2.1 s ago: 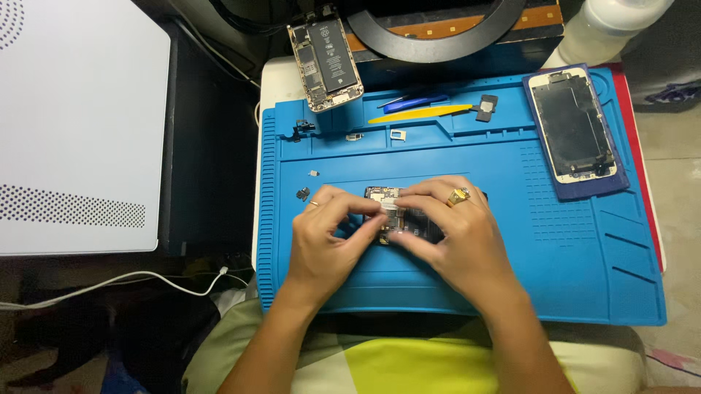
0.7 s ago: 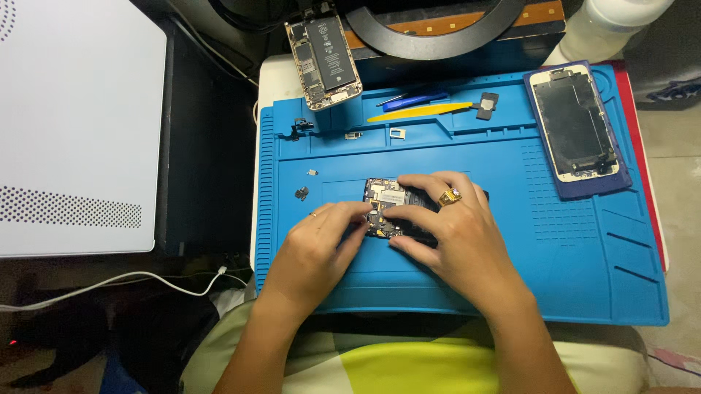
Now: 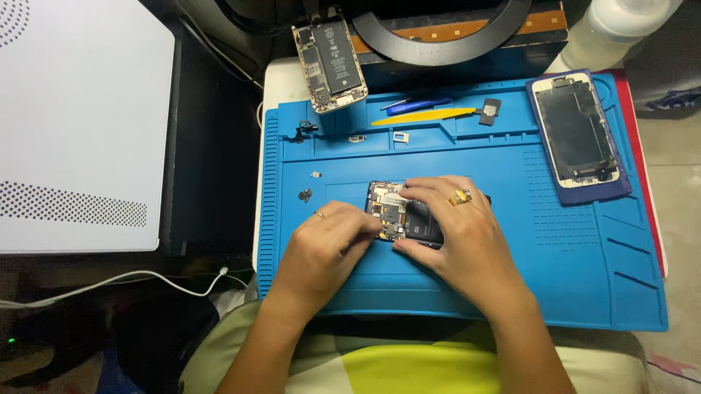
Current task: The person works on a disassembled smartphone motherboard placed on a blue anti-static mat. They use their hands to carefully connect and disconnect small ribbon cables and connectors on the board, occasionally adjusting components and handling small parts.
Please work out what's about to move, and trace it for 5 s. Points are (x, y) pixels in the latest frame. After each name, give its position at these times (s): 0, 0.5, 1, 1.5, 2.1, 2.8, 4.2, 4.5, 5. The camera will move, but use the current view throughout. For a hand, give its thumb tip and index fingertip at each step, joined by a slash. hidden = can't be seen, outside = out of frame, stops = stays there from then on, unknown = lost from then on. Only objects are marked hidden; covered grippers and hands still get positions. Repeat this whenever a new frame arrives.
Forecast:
right hand: (396, 248)/(403, 194) (408, 244)/(418, 197) (409, 237)/(419, 195) (412, 237)/(418, 196) (411, 239)/(418, 196) (395, 235)/(403, 217) (394, 230)/(393, 218) (408, 223)/(405, 218) (407, 225)/(404, 218)

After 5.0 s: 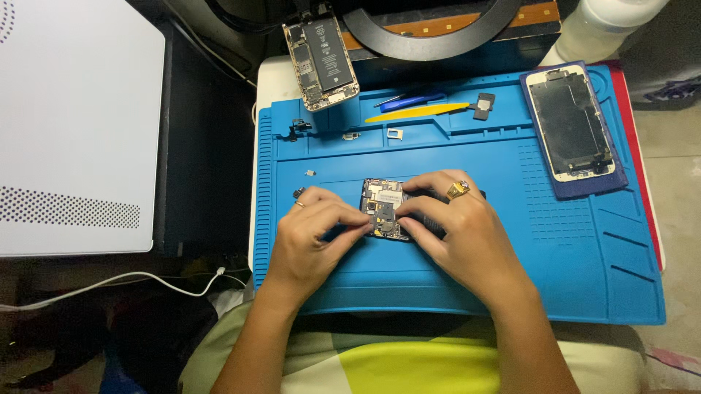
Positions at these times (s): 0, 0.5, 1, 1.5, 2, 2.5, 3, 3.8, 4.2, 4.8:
left hand: (370, 226)/(365, 221) (371, 227)/(355, 223) (359, 223)/(353, 223) (373, 221)/(374, 219) (360, 217)/(365, 220) (364, 226)/(372, 228) (370, 223)/(369, 226) (366, 221)/(357, 224) (366, 222)/(353, 225) (351, 211)/(339, 216)
right hand: (402, 221)/(398, 214) (403, 221)/(401, 214) (369, 230)/(374, 218) (371, 223)/(373, 225) (406, 202)/(394, 198) (381, 231)/(375, 217) (369, 225)/(373, 225) (370, 231)/(367, 215) (379, 229)/(372, 220) (387, 225)/(392, 223)

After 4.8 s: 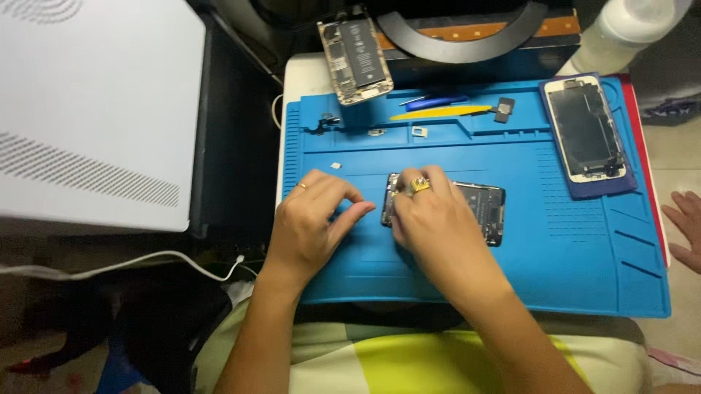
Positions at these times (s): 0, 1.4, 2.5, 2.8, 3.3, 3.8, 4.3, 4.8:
opened black smartphone with exposed motherboard: (442, 209) (442, 209) (442, 209) (442, 209) (442, 209) (443, 198) (454, 196) (457, 194)
left hand: (371, 200)/(358, 205) (347, 205)/(339, 206) (346, 203)/(340, 204) (347, 201)/(341, 204) (350, 203)/(343, 206) (381, 203)/(376, 204) (401, 208)/(398, 209) (399, 203)/(397, 205)
right hand: (401, 217)/(405, 215) (408, 213)/(408, 204) (411, 200)/(411, 191) (415, 216)/(417, 208) (411, 208)/(409, 199) (438, 193)/(436, 184) (422, 229)/(427, 182) (423, 224)/(427, 187)

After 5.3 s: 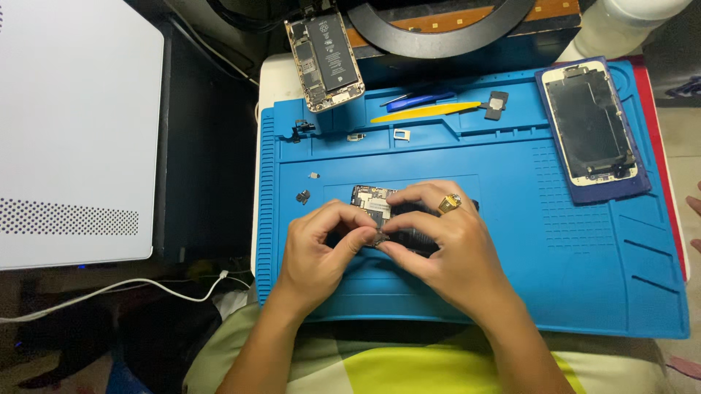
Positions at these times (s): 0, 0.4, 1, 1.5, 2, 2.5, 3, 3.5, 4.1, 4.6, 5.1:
left hand: (373, 229)/(374, 231) (375, 230)/(376, 230) (375, 230)/(371, 234) (376, 234)/(373, 235) (363, 231)/(358, 233) (375, 233)/(369, 233) (378, 233)/(370, 235) (383, 236)/(386, 226) (376, 234)/(376, 226) (374, 237)/(377, 229) (389, 240)/(385, 234)
right hand: (379, 242)/(385, 233) (384, 237)/(392, 237) (380, 240)/(391, 238) (379, 239)/(389, 236) (381, 257)/(389, 232) (390, 240)/(393, 233) stops

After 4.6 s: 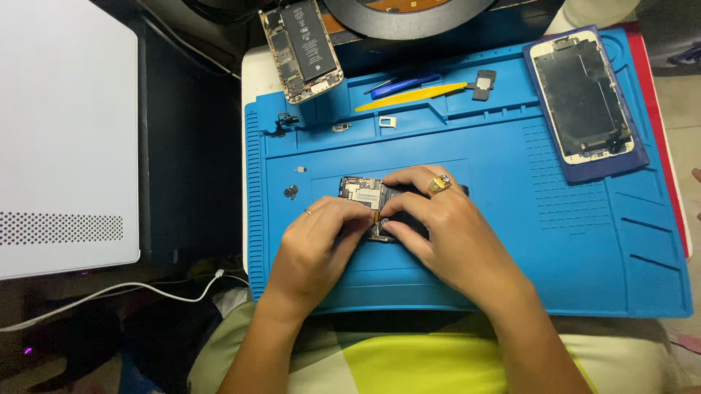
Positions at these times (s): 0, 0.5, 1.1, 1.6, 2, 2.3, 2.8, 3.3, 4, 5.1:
left hand: (365, 224)/(367, 216) (379, 227)/(375, 221) (376, 222)/(373, 220) (372, 218)/(376, 216) (373, 219)/(375, 217) (373, 219)/(375, 217) (372, 220)/(376, 218) (377, 222)/(376, 216) (379, 220)/(381, 216) (372, 221)/(367, 221)

